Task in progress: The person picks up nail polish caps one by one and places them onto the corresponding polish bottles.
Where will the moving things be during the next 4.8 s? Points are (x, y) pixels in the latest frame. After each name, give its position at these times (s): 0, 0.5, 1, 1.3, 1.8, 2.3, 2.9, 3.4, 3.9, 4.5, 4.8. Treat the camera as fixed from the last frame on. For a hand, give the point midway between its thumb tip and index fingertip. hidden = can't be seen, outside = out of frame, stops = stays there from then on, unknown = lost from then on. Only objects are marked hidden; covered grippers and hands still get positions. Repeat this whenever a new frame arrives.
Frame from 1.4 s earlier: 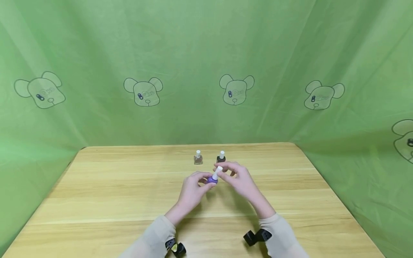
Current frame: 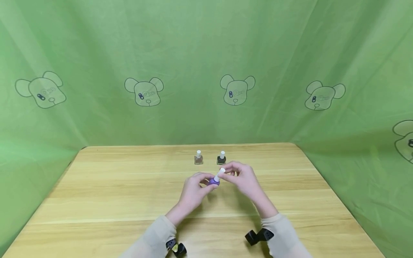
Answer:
purple nail polish bottle: (214, 182) (214, 181) (214, 181) (214, 182) (213, 179) (213, 181) (213, 179) (214, 180) (207, 174) (182, 159) (174, 159)
white nail polish cap: (220, 173) (219, 172) (219, 173) (220, 172) (217, 171) (220, 172) (218, 170) (218, 172) (211, 167) (183, 151) (174, 152)
left hand: (226, 180) (226, 179) (226, 180) (226, 180) (226, 178) (226, 180) (225, 178) (226, 179) (219, 172) (194, 158) (186, 157)
right hand: (229, 171) (228, 167) (227, 171) (228, 172) (226, 167) (227, 171) (228, 165) (228, 168) (231, 163) (252, 153) (260, 151)

